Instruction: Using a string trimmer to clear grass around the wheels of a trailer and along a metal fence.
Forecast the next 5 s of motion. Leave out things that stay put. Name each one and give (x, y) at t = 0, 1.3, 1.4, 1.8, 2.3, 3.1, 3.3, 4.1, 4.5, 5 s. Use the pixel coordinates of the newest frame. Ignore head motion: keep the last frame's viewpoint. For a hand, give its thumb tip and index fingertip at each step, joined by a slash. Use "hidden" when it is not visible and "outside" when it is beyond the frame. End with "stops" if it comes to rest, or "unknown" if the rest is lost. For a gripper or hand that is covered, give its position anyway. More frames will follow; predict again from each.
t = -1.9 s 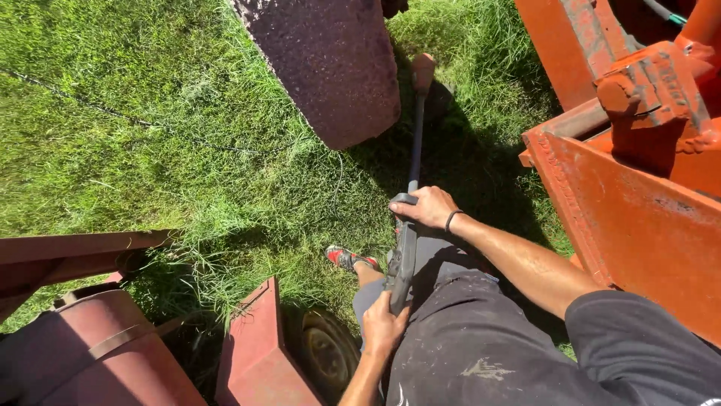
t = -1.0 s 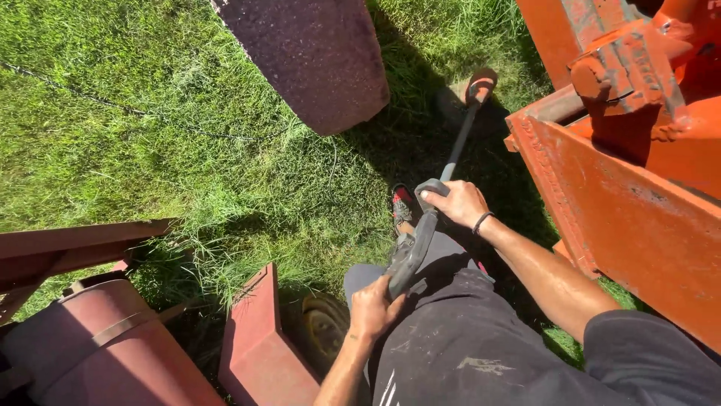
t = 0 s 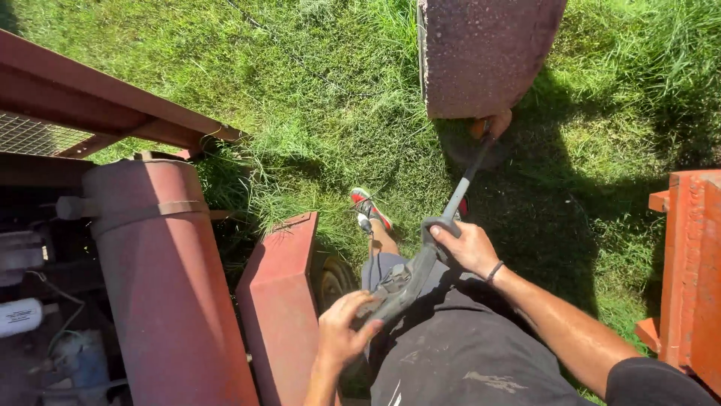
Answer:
grey and orange string trimmer: (448, 217) (463, 201) (459, 185) (363, 97) (307, 47) outside outside outside outside outside
extension cord with grey plug: (295, 56) (341, 138) (323, 96) (205, 64) outside outside outside stops
left hand: (377, 315)/(367, 292) (350, 125)/(353, 129) (316, 72)/(318, 85) outside/(182, 24) outside outside outside outside outside outside
right hand: (438, 227)/(439, 234) (505, 197)/(492, 220) (498, 183)/(486, 205) (397, 97)/(380, 119) (337, 48)/(324, 67) outside outside outside outside outside

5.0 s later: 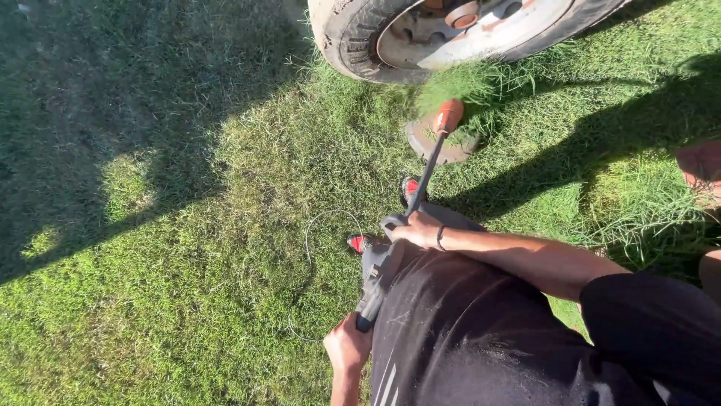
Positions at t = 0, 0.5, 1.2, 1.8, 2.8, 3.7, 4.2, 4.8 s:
grey and orange string trimmer: (408, 214) (411, 226) (469, 198) (467, 201) (511, 180) (538, 150) (552, 133) (461, 201)
left hand: (370, 319)/(363, 327) (374, 326)/(371, 334) (441, 313)/(432, 312) (447, 319)/(439, 320) (470, 284)/(465, 292) (490, 243)/(482, 237) (501, 228)/(486, 223) (451, 321)/(441, 326)
right hand: (392, 237)/(407, 241) (398, 244)/(415, 247) (459, 217)/(474, 219) (460, 221)/(470, 225) (497, 196)/(511, 203) (534, 159)/(544, 166) (550, 146)/(561, 152) (457, 221)/(475, 226)

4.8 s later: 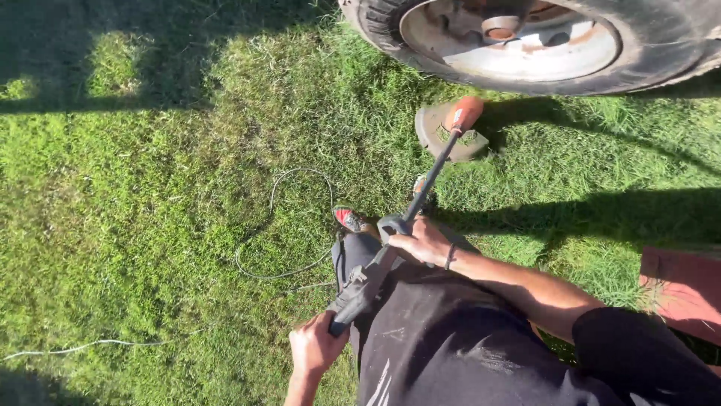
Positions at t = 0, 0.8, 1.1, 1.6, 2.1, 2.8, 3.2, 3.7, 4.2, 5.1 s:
grey and orange string trimmer: (404, 221) (253, 182) (224, 128) (167, 23) outside outside outside outside outside outside
left hand: (347, 325)/(336, 326) (217, 285)/(213, 284) (167, 228)/(167, 226) (67, 100)/(69, 100) outside outside outside outside outside outside
right hand: (390, 239)/(405, 250) (239, 199)/(253, 206) (209, 145)/(223, 153) (149, 37)/(170, 55) outside outside outside outside outside outside

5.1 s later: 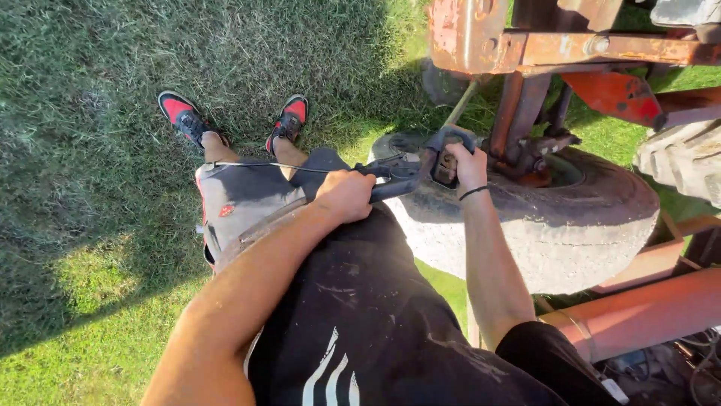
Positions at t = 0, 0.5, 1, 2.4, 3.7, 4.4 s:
grey and orange string trimmer: (428, 158) (437, 153) (428, 111) outside hidden outside
left hand: (368, 207)/(365, 191) (374, 196)/(371, 179) (367, 160)/(362, 148) outside unknown
right hand: (449, 147)/(451, 158) (460, 139)/(464, 149) (445, 99)/(452, 107) outside outside unknown

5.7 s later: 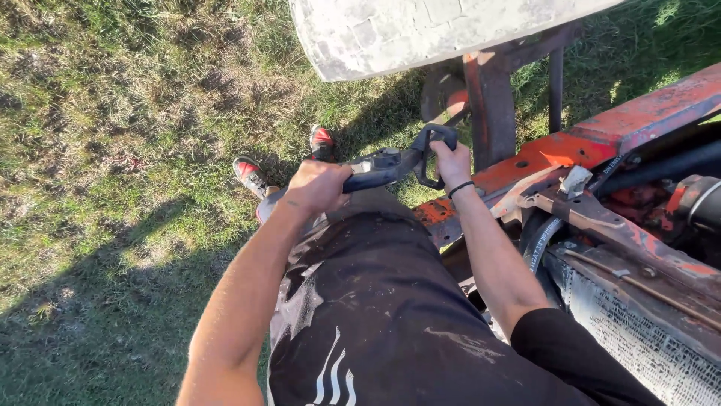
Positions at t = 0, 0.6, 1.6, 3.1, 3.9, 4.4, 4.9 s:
grey and orange string trimmer: (415, 152) (402, 177) (181, 212) outside outside outside outside
left hand: (349, 199)/(342, 185) (326, 195)/(321, 181) (118, 333)/(101, 318) outside outside outside outside
right hand: (432, 146)/(436, 158) (417, 168)/(419, 181) (175, 218)/(202, 214) outside outside outside outside

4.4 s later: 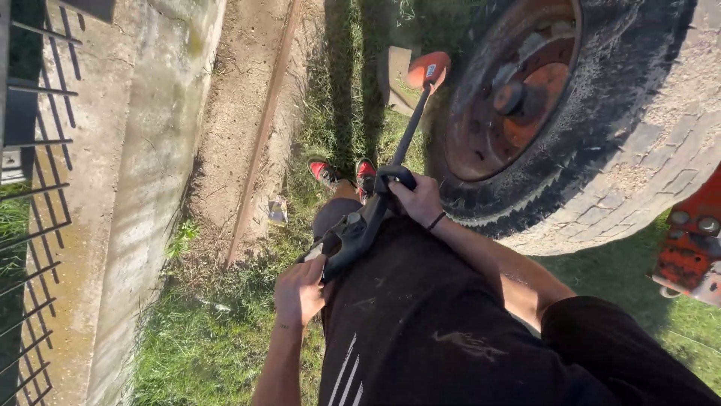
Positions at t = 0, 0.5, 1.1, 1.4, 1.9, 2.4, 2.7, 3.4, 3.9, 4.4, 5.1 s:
grey and orange string trimmer: (391, 175) (383, 104) outside outside outside outside outside (417, 10) (396, 8) (328, 62) (304, 187)
left hand: (333, 282)/(324, 260) (315, 216)/(309, 199) (364, 113)/(359, 83) (366, 47)/(361, 17) (396, 31)/(388, 26) outside (489, 0)/outside (460, 138)/(454, 142) (404, 138)/(382, 129) (331, 189)/(323, 191) (280, 304)/(273, 305)
right hand: (391, 183)/(396, 186) (378, 124)/(384, 130) outside/(438, 6) outside outside outside outside (412, 9)/(440, 20) outside/(413, 21) (322, 66)/(349, 83) (286, 193)/(311, 207)

